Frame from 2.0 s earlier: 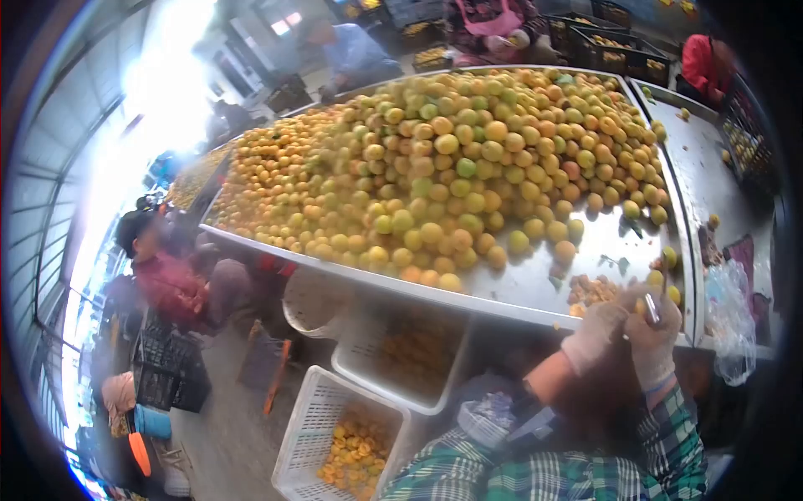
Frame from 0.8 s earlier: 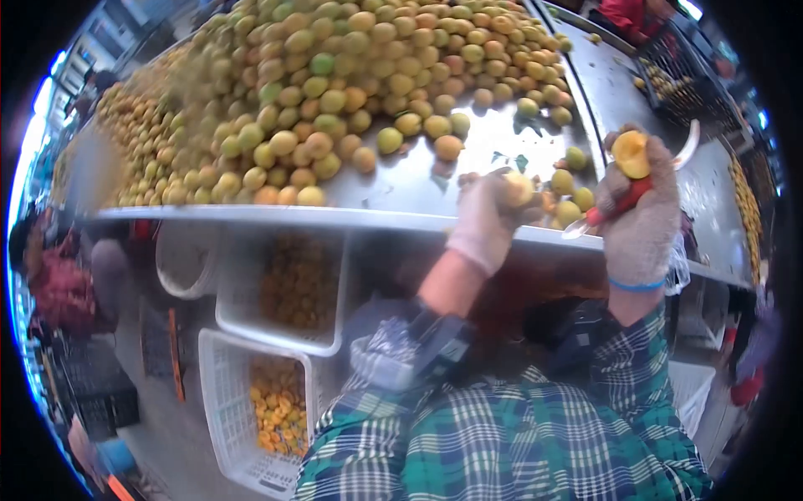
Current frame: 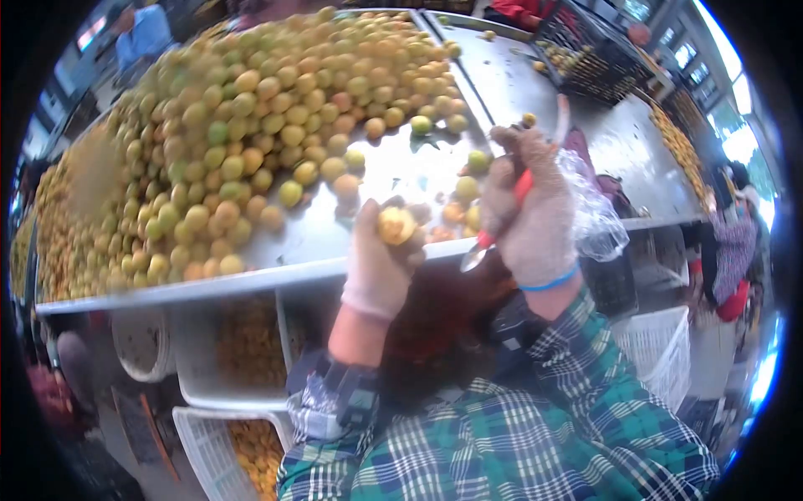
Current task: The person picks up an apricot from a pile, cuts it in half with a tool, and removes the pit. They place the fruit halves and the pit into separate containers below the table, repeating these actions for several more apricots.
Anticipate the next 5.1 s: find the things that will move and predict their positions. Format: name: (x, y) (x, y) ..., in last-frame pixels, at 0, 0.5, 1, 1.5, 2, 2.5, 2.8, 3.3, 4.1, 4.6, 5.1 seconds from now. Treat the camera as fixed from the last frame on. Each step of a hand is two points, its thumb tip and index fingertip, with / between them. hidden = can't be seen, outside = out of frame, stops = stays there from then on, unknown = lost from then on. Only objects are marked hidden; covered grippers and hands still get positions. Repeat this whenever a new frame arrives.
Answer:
red-handled pitting knife: (524, 183) (541, 168) (561, 159) (562, 171) (555, 169) (560, 165) (558, 165) (557, 166) (535, 164) (530, 176) (528, 180)
split yellow apricot: (395, 225) (442, 236) (457, 247) (460, 248) (460, 248) (459, 235) (470, 237) (457, 249) (456, 277) (454, 293) (460, 281)
left hand: (375, 200)/(400, 201) (442, 226)/(444, 211) (445, 206)/(445, 207) (477, 238)/(448, 210) (472, 249)/(460, 232) (461, 236)/(456, 213) (474, 236)/(469, 217) (467, 253)/(454, 222) (449, 269)/(444, 238) (461, 294)/(460, 260) (470, 281)/(455, 237)
right hand: (537, 138)/(498, 140) (532, 140)/(510, 137) (545, 140)/(527, 135) (547, 150)/(533, 148) (537, 148)/(526, 144) (545, 145)/(529, 144) (543, 144)/(526, 147) (541, 149)/(524, 149) (524, 151)/(503, 171) (527, 149)/(505, 188) (527, 157)/(504, 181)

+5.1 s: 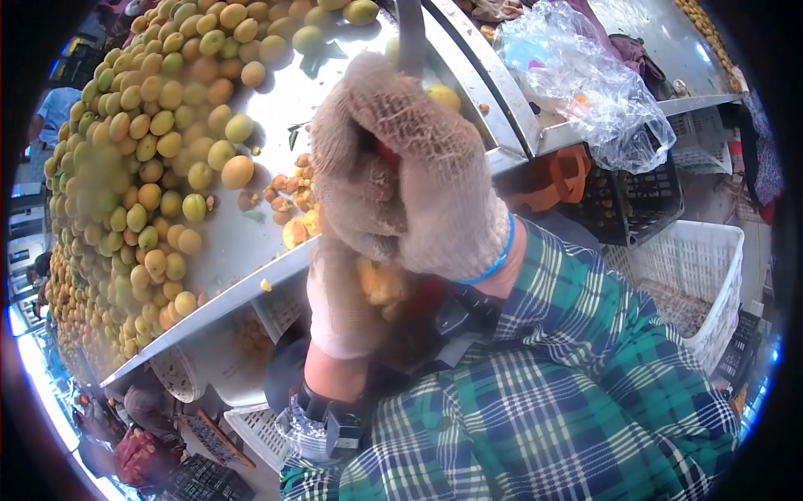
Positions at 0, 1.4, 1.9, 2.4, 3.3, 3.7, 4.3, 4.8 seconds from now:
red-handled pitting knife: (397, 132) (390, 137) (316, 213) (322, 208) (356, 184) (358, 179) (361, 169) (381, 153)
split yellow apricot: (380, 281) (355, 274) hidden hidden (232, 260) (212, 268) (195, 394) hidden
left hand: (401, 270)/(358, 213) (296, 212)/(373, 227) (245, 269)/(275, 197) (264, 216)/(292, 208) (200, 235)/(215, 221) (186, 246)/(191, 224) (178, 384)/(181, 383) (179, 360)/(184, 351)
right hand: (366, 77)/(332, 162) (397, 62)/(355, 143) (267, 218)/(303, 261) (296, 225)/(299, 248) (307, 177)/(317, 194) (328, 187)/(339, 160) (299, 132)/(303, 141) (320, 89)/(339, 122)

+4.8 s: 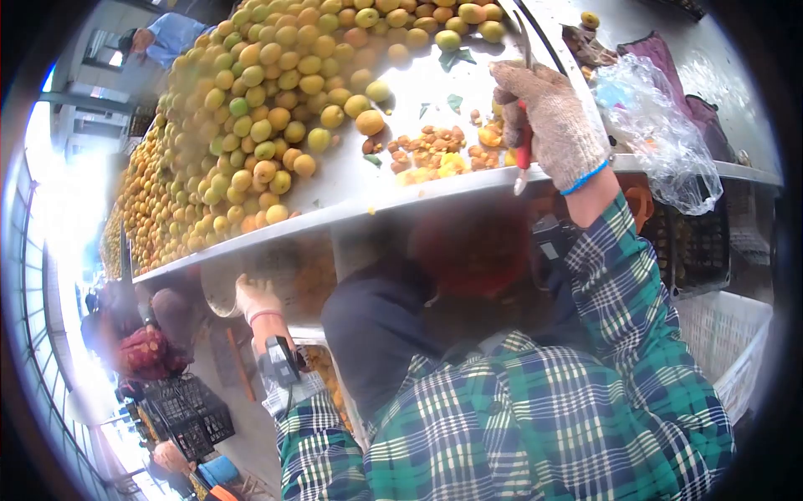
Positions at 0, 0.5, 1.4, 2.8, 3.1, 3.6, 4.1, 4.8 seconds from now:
red-handled pitting knife: (524, 115) (594, 85) (610, 60) (593, 48) (591, 46) (581, 44) (578, 49) (573, 57)
heap of apricot pits and scraps: (429, 153) (429, 153) (481, 151) hidden hidden hidden (453, 169) (469, 171)
left hand: (239, 273)/(245, 271) (399, 156)/(366, 146) (497, 156)/(481, 161) (519, 149)/(507, 144) (514, 169)/(503, 162) (512, 167)/(502, 164) (468, 167)/(460, 148) (458, 175)/(456, 174)
right hand: (503, 65)/(501, 91) (587, 45)/(569, 52) (588, 50)/(585, 59) (574, 49)/(568, 61) (574, 48)/(561, 62) (570, 43)/(554, 62) (563, 59)/(555, 75) (556, 51)/(546, 69)

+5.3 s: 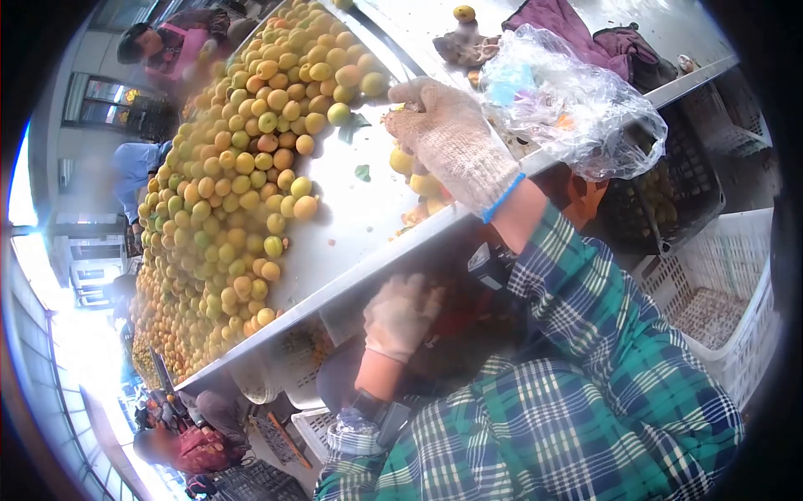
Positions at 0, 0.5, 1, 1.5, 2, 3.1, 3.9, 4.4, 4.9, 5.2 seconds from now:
red-handled pitting knife: (414, 100) (418, 151) (333, 191) (336, 231) (339, 254) (336, 275) (333, 283) (335, 281) (347, 264) hidden
orange apricot: (305, 208) (303, 207) (304, 229) (317, 247) (318, 264) (297, 261) (288, 263) (301, 262) (303, 249) (337, 239)
left hand: (430, 290)/(421, 281) (309, 222)/(303, 197) (300, 226)/(304, 222) (279, 243)/(319, 230) (285, 254)/(322, 246) (258, 256)/(294, 243) (262, 266)/(295, 239) (269, 263)/(295, 244) (281, 248)/(322, 230) (348, 228)/(347, 227)
right hand: (387, 116)/(395, 106) (403, 118)/(401, 122) (327, 206)/(329, 186) (337, 248)/(329, 206) (338, 268)/(328, 225) (322, 286)/(334, 238) (319, 291)/(323, 242) (322, 289)/(322, 238) (346, 273)/(333, 219) (374, 245)/(369, 222)

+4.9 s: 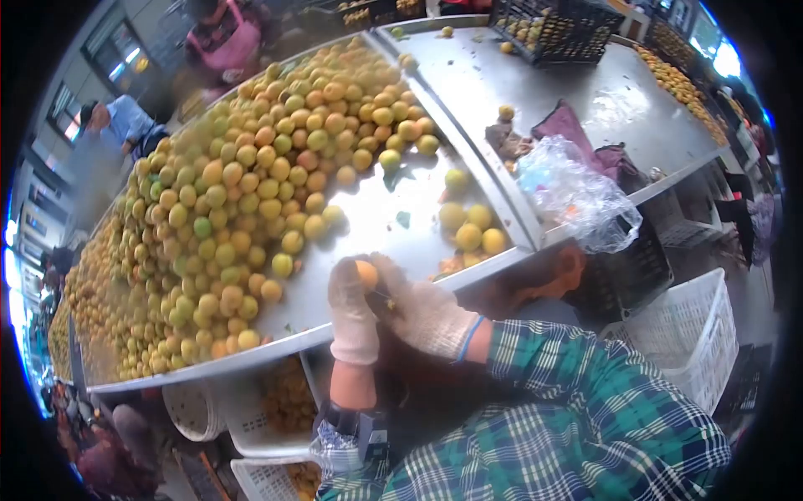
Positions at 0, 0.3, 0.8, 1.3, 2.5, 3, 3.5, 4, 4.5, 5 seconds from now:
red-handled pitting knife: (388, 301) hidden hidden hidden (373, 293) (413, 273) (404, 299) (427, 282) (421, 286) (471, 209)
orange apricot: (363, 276) (389, 275) (379, 294) (373, 299) (377, 299) (374, 289) (379, 289) (387, 287) (374, 289) (405, 306)
left hand: (355, 268)/(377, 263) (413, 267)/(397, 266) (405, 296)/(384, 282) (398, 306)/(374, 276) (392, 299)/(370, 278) (353, 285)/(368, 256) (374, 282)/(384, 274) (367, 279)/(376, 261) (336, 272)/(384, 264) (365, 272)/(423, 293)
right hand: (384, 309)/(383, 255) (412, 288)/(409, 267) (403, 311)/(392, 296) (389, 312)/(383, 299) (381, 324)/(373, 305) (397, 312)/(398, 304) (384, 321)/(393, 323) (399, 278)/(405, 285) (395, 277)/(396, 277) (452, 180)/(424, 188)

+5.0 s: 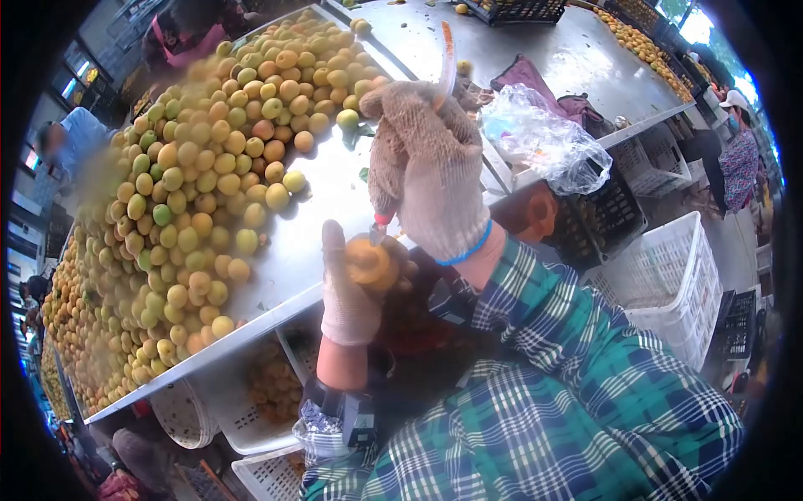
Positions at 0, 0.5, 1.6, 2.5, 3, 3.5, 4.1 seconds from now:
red-handled pitting knife: (427, 125) (371, 135) (355, 207) (395, 271) (426, 161) (421, 105) (366, 186)
orange apricot: (369, 262) (376, 279) (354, 262) hidden hidden hidden hidden
yellow-green apricot: (294, 182) (294, 182) (294, 182) (294, 182) (294, 182) (282, 193) (317, 227)
left hand: (319, 227)/(389, 246) (343, 236)/(378, 237) (303, 227)/(347, 228) (272, 483)/(279, 482) (205, 341)/(216, 332) (286, 195)/(282, 168) (296, 198)/(318, 194)
right hand: (400, 94)/(370, 109) (347, 136)/(322, 162) (328, 229)/(341, 229) (364, 244)/(360, 236) (416, 129)/(414, 153) (412, 114)/(403, 116) (365, 199)/(357, 165)

